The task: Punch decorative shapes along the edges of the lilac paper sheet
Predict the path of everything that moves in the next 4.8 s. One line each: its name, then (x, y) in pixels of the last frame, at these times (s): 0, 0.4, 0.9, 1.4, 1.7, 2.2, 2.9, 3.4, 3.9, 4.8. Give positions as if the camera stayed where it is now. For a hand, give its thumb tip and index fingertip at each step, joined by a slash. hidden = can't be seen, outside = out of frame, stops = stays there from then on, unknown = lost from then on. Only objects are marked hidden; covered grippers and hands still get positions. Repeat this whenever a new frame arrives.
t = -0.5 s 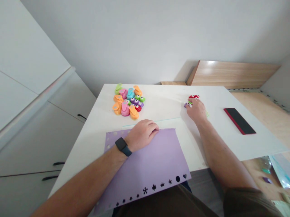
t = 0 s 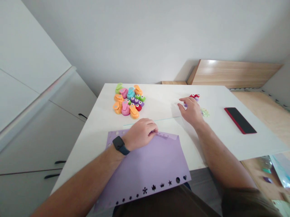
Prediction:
lilac paper sheet: (146, 163) (146, 164) (144, 172) (143, 176) (143, 175) (143, 175) (144, 171) (143, 167) (140, 161) (140, 158)
left hand: (155, 131)/(156, 134) (152, 136)/(155, 139) (150, 143)/(153, 144) (145, 142)/(151, 146) (147, 143)/(152, 145) (147, 144)/(152, 145) (153, 140)/(154, 141) (155, 136)/(152, 139) (154, 131)/(153, 132) (152, 131)/(151, 129)
right hand: (180, 105)/(179, 101) (178, 106)/(176, 103) (175, 109)/(173, 105) (167, 118)/(167, 110) (162, 134)/(162, 114) (179, 119)/(178, 114) (188, 111)/(185, 106) (178, 118)/(176, 112) (176, 121)/(174, 116) (175, 122)/(174, 117)

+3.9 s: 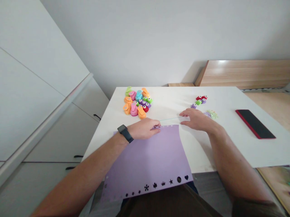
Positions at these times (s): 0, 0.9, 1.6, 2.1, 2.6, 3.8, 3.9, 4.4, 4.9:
small red frog-eyed punch: (146, 108) (146, 108) (146, 108) (146, 108) (150, 110) (174, 116) (174, 116) (174, 115) (173, 119)
right hand: (182, 122)/(180, 117) (181, 122)/(180, 118) (176, 117)/(175, 113) (149, 109)/(145, 104) (149, 112)/(148, 109) (173, 115)/(169, 114) (174, 115)/(170, 114) (174, 120)/(172, 113) (173, 123)/(169, 117)

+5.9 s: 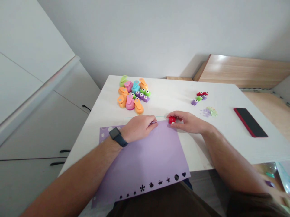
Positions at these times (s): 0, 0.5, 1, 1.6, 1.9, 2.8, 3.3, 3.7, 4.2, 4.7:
left hand: (158, 124)/(155, 124) (157, 124)/(155, 125) (157, 124)/(155, 125) (157, 124)/(155, 125) (157, 124)/(156, 125) (175, 135)/(173, 119) (177, 130)/(173, 122) (177, 129)/(174, 122) (177, 131)/(174, 122) (171, 130)/(170, 117)

